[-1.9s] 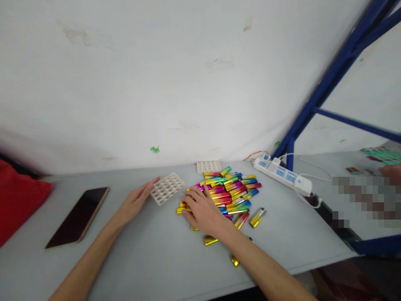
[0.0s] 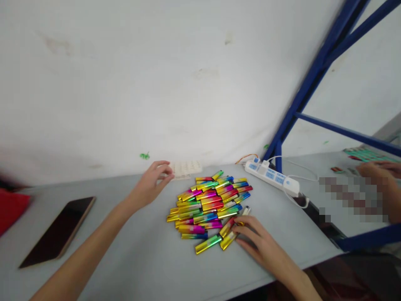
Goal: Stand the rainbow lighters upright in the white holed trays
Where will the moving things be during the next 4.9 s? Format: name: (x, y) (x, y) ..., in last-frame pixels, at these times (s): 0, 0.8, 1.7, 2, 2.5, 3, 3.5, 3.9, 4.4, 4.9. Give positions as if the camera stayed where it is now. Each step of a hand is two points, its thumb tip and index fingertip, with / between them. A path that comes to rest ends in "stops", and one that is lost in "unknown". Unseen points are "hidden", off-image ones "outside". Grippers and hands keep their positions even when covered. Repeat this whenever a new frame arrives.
white holed tray: (187, 169) (158, 222) (172, 204) (173, 205) (173, 204) (171, 204) (173, 203) stops
silver-gold lighter: (229, 238) (233, 231) (190, 189) (192, 191) (180, 184) (161, 193) (156, 194) stops
magenta-gold lighter: hidden hidden hidden hidden hidden hidden (189, 228) (191, 228) (184, 183) (186, 197)
left hand: (173, 173)/(171, 178) (141, 240)/(143, 220) (162, 216)/(164, 192) (163, 219)/(161, 192) (162, 220)/(160, 200) stops
right hand: (238, 235)/(230, 229) (243, 233)/(238, 230) (183, 186)/(193, 198) (190, 189)/(197, 199) (178, 191)/(182, 197) (156, 196)/(162, 194) (169, 204)/(174, 200) (189, 233)/(187, 228) (176, 183)/(184, 189) (183, 181)/(189, 203)

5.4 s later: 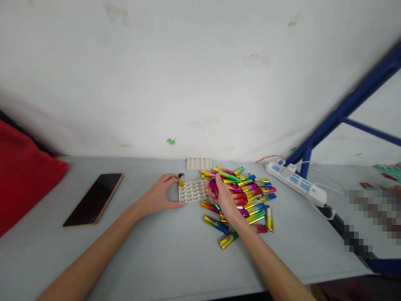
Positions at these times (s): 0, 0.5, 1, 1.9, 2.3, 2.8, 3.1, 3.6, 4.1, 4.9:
magenta-gold lighter: (212, 186) (190, 183) (182, 183) stops
green-gold lighter: hidden hidden hidden (216, 195) (222, 182) (221, 186) (225, 187) (216, 191) (212, 186) (182, 187)
right hand: (215, 172)/(206, 190) (186, 182)/(187, 182) (180, 185)/(178, 184) (215, 198)/(216, 196) (215, 182)/(216, 182) (215, 179)/(219, 193) (215, 184)/(221, 196) (206, 188)/(212, 199) (205, 185)/(206, 191) (177, 189)/(184, 187)

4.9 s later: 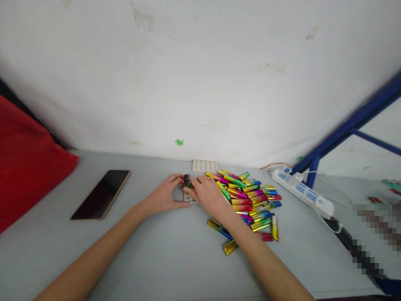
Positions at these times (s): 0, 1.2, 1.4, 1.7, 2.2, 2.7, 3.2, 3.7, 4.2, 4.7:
white holed tray: (191, 196) (200, 189) (198, 191) (197, 191) (197, 191) (195, 195) (192, 195) (200, 191) stops
green-gold lighter: (232, 247) (234, 199) (227, 193) (212, 185) (211, 188) (200, 189) (189, 191) stops
magenta-gold lighter: hidden hidden hidden hidden hidden hidden (217, 212) (217, 212) (214, 193) (212, 185)
right hand: (183, 190)/(190, 187) (235, 197)/(233, 196) (225, 173)/(222, 186) (208, 174)/(209, 188) (209, 176)/(204, 195) (196, 185)/(199, 192) (187, 193)/(190, 191) (227, 207)/(229, 205) (211, 200)/(209, 199) (212, 174)/(208, 184)

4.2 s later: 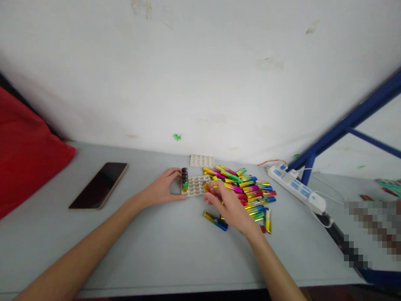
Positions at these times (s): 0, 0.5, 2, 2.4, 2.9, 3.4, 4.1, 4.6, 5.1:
magenta-gold lighter: (210, 187) (208, 179) (209, 186) (202, 184) (189, 191) (185, 188) (183, 192) stops
green-gold lighter: hidden hidden hidden (230, 176) (230, 176) (230, 176) (232, 168) (219, 177) (219, 182)
right hand: (206, 194)/(204, 193) (207, 168)/(204, 178) (202, 181)/(204, 192) (196, 183)/(199, 190) (185, 192)/(186, 191) (189, 189)/(193, 186) (230, 171)/(231, 168) (217, 168)/(211, 175) (212, 178)/(215, 190)

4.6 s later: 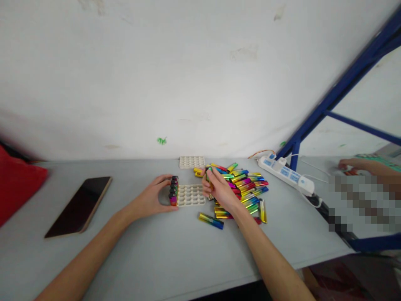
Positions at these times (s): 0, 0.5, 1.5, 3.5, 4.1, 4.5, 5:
green-gold lighter: (209, 177) (210, 182) (185, 184) (182, 181) stops
green-gold lighter: hidden hidden hidden (211, 180) (210, 180) (197, 186) (185, 186)
right hand: (206, 169)/(202, 176) (203, 179)/(208, 190) (185, 186)/(187, 187) (208, 173)/(211, 188) (203, 178)/(201, 183) (195, 185)/(195, 188) (183, 189)/(186, 189)

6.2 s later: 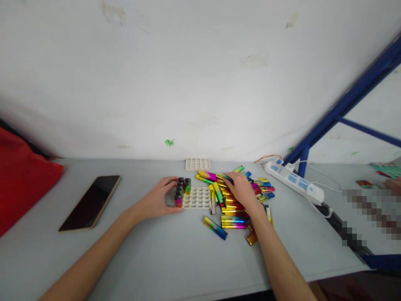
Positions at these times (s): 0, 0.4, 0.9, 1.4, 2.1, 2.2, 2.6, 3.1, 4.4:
blue-gold lighter: (225, 178) (224, 177) (212, 192) (214, 187) (208, 188) (201, 191) (191, 194) (188, 193) (187, 192)
right hand: (224, 179)/(222, 177) (219, 177)/(215, 173) (211, 182)/(206, 189) (207, 181)/(210, 196) (201, 187)/(202, 196) (197, 191)/(201, 200) (191, 195)/(190, 196) (187, 195)/(189, 194) (227, 170)/(223, 173)

